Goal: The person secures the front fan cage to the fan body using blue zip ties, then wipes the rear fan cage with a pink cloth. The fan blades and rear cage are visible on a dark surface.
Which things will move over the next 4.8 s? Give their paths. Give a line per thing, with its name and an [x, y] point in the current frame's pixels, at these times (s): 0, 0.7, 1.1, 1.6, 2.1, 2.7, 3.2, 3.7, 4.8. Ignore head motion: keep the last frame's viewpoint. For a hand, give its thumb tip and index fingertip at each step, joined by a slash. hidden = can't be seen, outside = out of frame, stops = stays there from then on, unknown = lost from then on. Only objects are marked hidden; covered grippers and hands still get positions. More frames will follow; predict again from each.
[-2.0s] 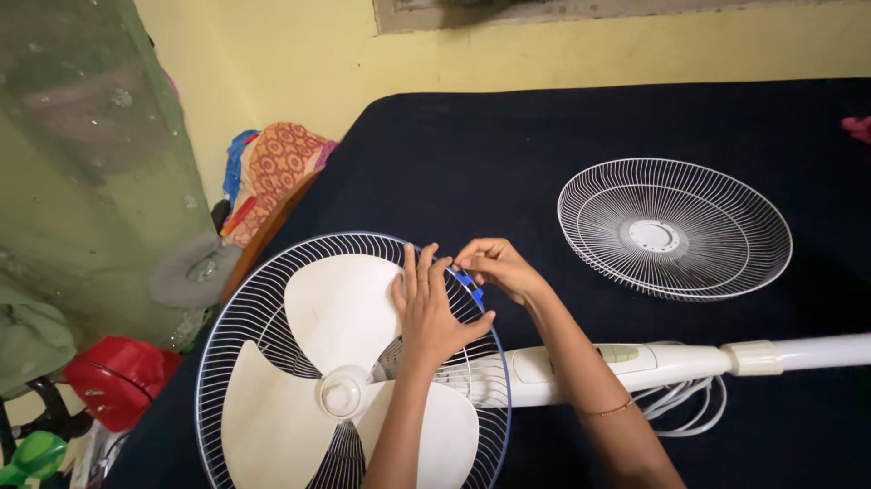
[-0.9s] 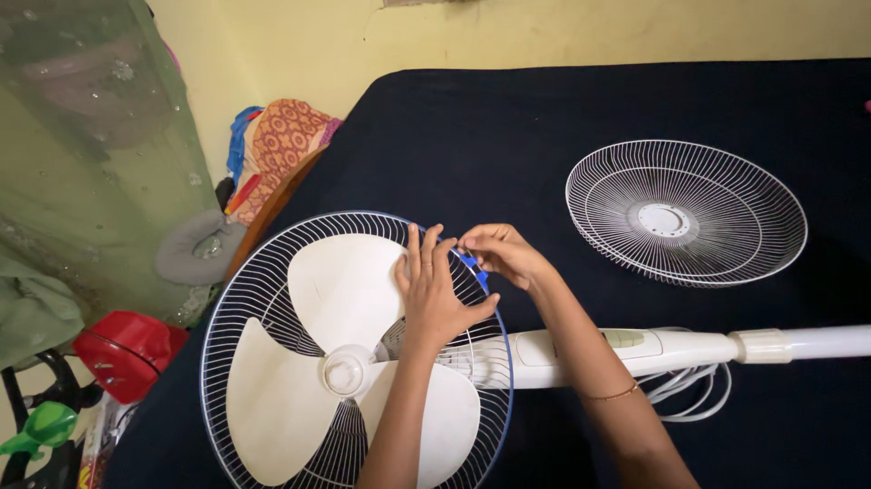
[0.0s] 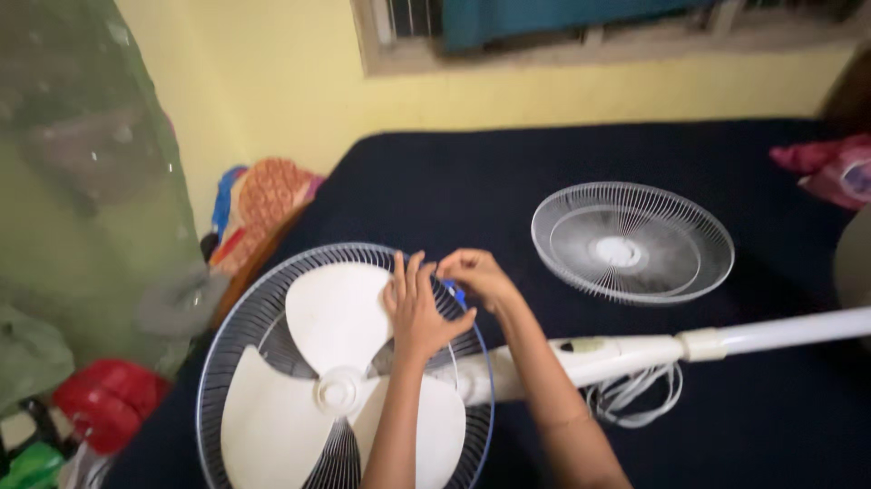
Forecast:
right hand: [445, 272]/[443, 269] [438, 276]/[436, 276] [441, 276]/[436, 274] [447, 270]/[443, 268] [453, 274]/[450, 264] [472, 295]/[451, 274] [468, 303]/[451, 275] [464, 303]/[447, 268] [465, 300]/[462, 296]

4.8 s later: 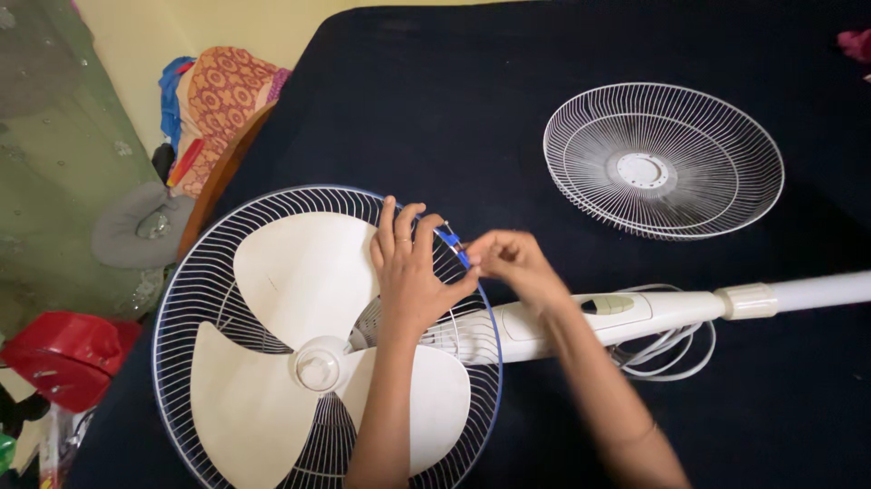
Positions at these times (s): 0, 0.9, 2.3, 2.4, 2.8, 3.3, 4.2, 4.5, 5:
left hand: [473, 270]/[442, 224] [456, 271]/[443, 228] [445, 214]/[444, 214] [449, 216]/[445, 219] [445, 217]/[445, 213] [445, 221]/[442, 222] stops
right hand: [472, 256]/[467, 251] [447, 236]/[449, 229] stops

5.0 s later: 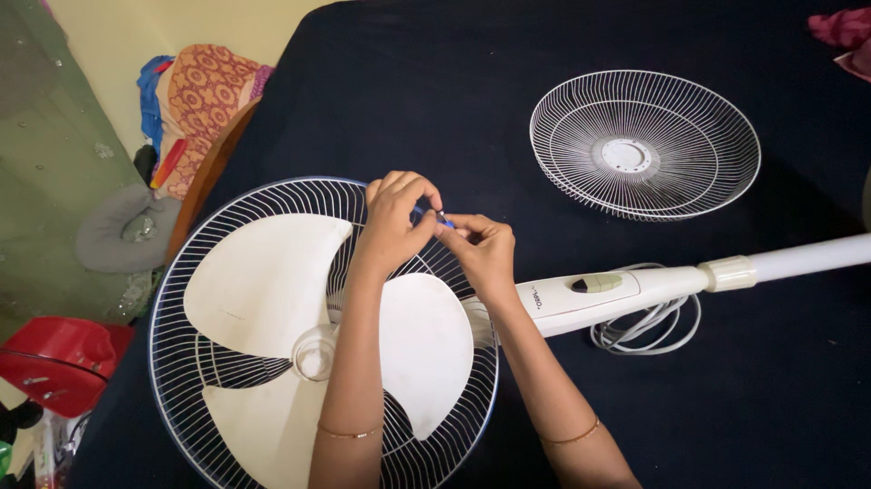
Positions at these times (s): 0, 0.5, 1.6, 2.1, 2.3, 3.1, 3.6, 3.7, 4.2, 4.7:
left hand: [437, 216]/[433, 209] [437, 210]/[434, 208] [440, 216]/[430, 217] [444, 230]/[425, 216] [446, 230]/[425, 216] [428, 206]/[425, 209] [437, 204]/[430, 205] [436, 203]/[429, 203] [434, 202]/[428, 204] [419, 194]/[420, 196]
right hand: [438, 227]/[440, 218] [436, 229]/[439, 219] [473, 238]/[458, 219] [460, 251]/[461, 224] [461, 248]/[458, 230] [460, 239]/[458, 227] [459, 237]/[455, 227] [460, 233]/[454, 224] [441, 225]/[448, 210] [441, 222]/[443, 214]

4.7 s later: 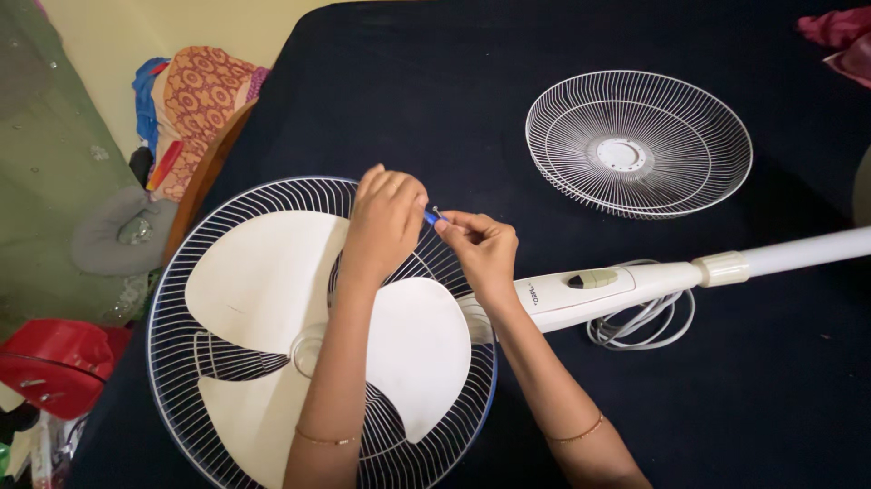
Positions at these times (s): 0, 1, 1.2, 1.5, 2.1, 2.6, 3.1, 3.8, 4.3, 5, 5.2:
left hand: [419, 196]/[420, 198] [430, 204]/[429, 205] [423, 211]/[432, 202] [431, 207]/[428, 206] [421, 217]/[416, 205] [431, 215]/[445, 203] [430, 216]/[438, 208] [430, 210]/[427, 216] [428, 212]/[427, 213] [427, 213]/[437, 202] [428, 217]/[422, 215]

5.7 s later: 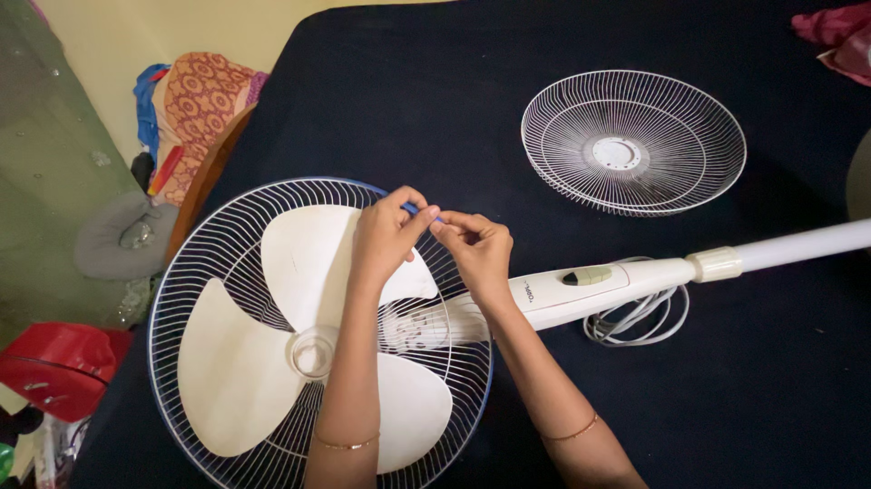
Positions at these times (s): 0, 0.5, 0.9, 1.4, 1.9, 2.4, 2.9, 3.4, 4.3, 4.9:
left hand: [433, 211]/[425, 216] [434, 212]/[422, 216] [423, 215]/[432, 201] [435, 210]/[427, 216] [431, 213]/[430, 212] [415, 212]/[421, 205] [457, 261]/[419, 206] [454, 249]/[419, 209] [454, 237]/[423, 211] [454, 240]/[417, 207]
right hand: [435, 223]/[438, 214] [436, 224]/[440, 215] [436, 224]/[438, 215] [435, 224]/[437, 215] [433, 225]/[436, 217] [436, 225]/[437, 216] [435, 225]/[434, 219] [432, 221]/[430, 214] [451, 234]/[442, 222] [446, 232]/[432, 213]

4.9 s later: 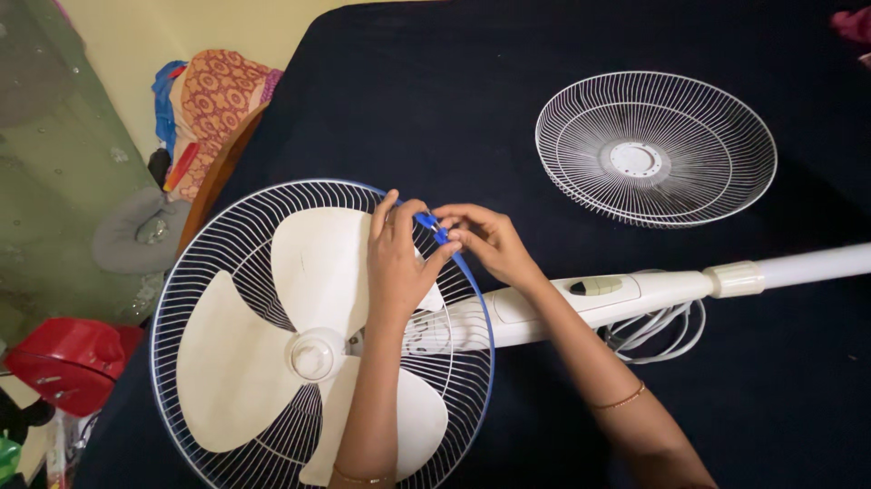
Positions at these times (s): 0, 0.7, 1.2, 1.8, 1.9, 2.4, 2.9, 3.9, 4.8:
left hand: [458, 243]/[422, 210] [460, 243]/[419, 202] [410, 205]/[410, 194] [403, 212]/[417, 202] [403, 212]/[419, 204] [414, 212]/[420, 200] stops

